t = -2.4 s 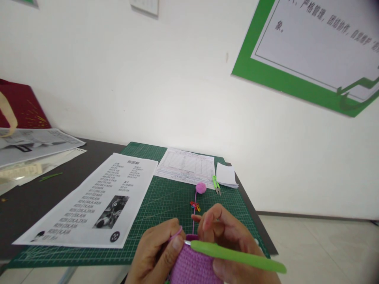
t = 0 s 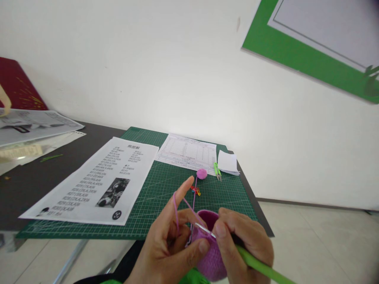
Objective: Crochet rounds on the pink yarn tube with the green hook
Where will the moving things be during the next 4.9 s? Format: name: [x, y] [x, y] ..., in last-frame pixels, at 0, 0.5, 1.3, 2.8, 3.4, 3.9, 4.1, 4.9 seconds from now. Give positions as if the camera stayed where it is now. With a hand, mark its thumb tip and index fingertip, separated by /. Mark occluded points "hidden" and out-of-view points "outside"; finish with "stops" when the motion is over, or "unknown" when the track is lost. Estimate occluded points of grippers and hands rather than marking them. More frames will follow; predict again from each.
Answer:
pink crocheted tube: [210, 249] [212, 257] outside [226, 262] [230, 264] [230, 261] [228, 252] [223, 246]
green crochet hook: [249, 259] [252, 279] outside hidden outside outside outside [271, 281]
left hand: [208, 233]/[190, 180] [211, 239]/[192, 181] [229, 276]/[212, 196] [229, 247]/[209, 192] [232, 251]/[214, 197] [234, 251]/[217, 199] [232, 244]/[214, 196] [223, 234]/[196, 184]
right hand: [217, 224]/[217, 252] [221, 241]/[217, 261] [252, 282]/outside unknown

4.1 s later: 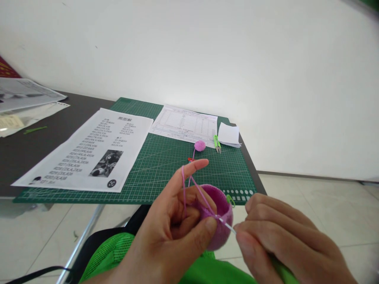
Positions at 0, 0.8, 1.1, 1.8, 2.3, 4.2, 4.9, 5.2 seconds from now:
pink crocheted tube: [217, 219] [211, 213] [217, 234] [224, 256] [223, 261] [225, 267] [236, 271] [235, 276]
green crochet hook: [275, 262] [263, 249] [290, 250] [267, 211] [268, 216] hidden [288, 283] hidden
left hand: [222, 210]/[205, 163] [211, 201]/[184, 150] [217, 214]/[196, 154] [223, 231]/[209, 164] [224, 244]/[214, 168] [230, 248]/[217, 168] [234, 253]/[220, 172] [238, 255]/[223, 174]
right hand: [242, 223]/[239, 247] [224, 219]/[234, 236] [235, 227]/[249, 240] [246, 219]/[255, 222] [252, 238]/[258, 231] unknown

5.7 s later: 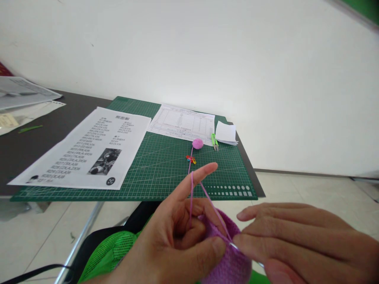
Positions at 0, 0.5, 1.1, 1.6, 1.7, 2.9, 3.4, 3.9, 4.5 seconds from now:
pink crocheted tube: [227, 254] [207, 204] [220, 241] [235, 242] [231, 236] [216, 214] [224, 244] [224, 232] [227, 233]
green crochet hook: [268, 268] [248, 249] [259, 255] [278, 271] [275, 260] [256, 242] hidden hidden [257, 247]
left hand: [233, 241]/[217, 166] [217, 208]/[184, 157] [221, 217]/[203, 162] [233, 227]/[217, 168] [236, 229]/[219, 169] [223, 210]/[205, 166] [229, 231]/[223, 176] [233, 233]/[220, 171] [236, 234]/[189, 156]

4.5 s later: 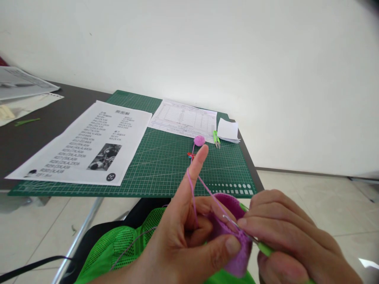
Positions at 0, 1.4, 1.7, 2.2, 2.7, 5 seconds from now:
pink crocheted tube: [233, 234] [239, 264] [241, 273] [232, 256] [229, 238] [224, 226]
green crochet hook: [268, 251] [278, 265] outside [276, 280] [285, 274] [242, 243]
left hand: [242, 235]/[192, 153] [252, 240]/[215, 162] [254, 250]/[222, 166] [239, 244]/[214, 162] [231, 231]/[208, 157] [232, 232]/[219, 166]
right hand: [271, 256]/[240, 231] [305, 270]/[250, 256] unknown

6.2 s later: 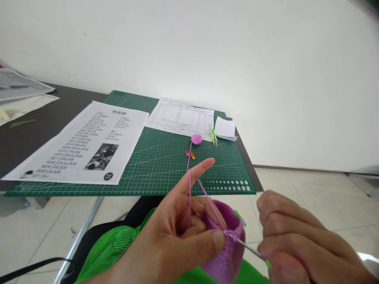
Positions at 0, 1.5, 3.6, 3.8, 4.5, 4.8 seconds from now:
pink crocheted tube: [226, 242] [229, 247] [226, 235] [223, 231] [218, 219] [220, 213]
green crochet hook: [269, 264] [267, 257] [270, 253] [266, 253] [263, 243] [271, 241]
left hand: [232, 230]/[211, 161] [236, 240]/[222, 170] [232, 232]/[219, 169] [231, 228]/[213, 163] [201, 186]/[209, 171] [199, 196]/[211, 188]
right hand: [243, 269]/[253, 256] [268, 260]/[252, 247] [249, 224]/[240, 235] [243, 226]/[229, 220] [266, 237]/[232, 221] [267, 224]/[236, 212]

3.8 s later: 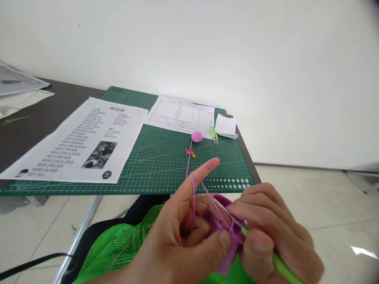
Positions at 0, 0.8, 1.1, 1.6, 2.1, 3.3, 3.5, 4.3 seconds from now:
pink crocheted tube: [226, 234] [221, 220] [222, 214] [222, 227] [222, 243] [214, 246] [215, 246] [222, 252]
green crochet hook: [274, 258] [269, 247] [277, 244] [281, 237] [271, 240] [258, 246] [263, 245] [235, 248]
left hand: [234, 230]/[216, 162] [202, 185]/[211, 170] [201, 196]/[213, 187] [228, 210]/[198, 152] [224, 219]/[201, 154] [220, 221]/[201, 158] [220, 221]/[203, 158] [229, 239]/[210, 164]
right hand: [249, 229]/[232, 221] [273, 241]/[236, 222] [273, 226]/[240, 213] [235, 199]/[233, 225] [233, 209]/[235, 232] [225, 218]/[223, 232] [231, 220]/[224, 235] [245, 259]/[240, 261]

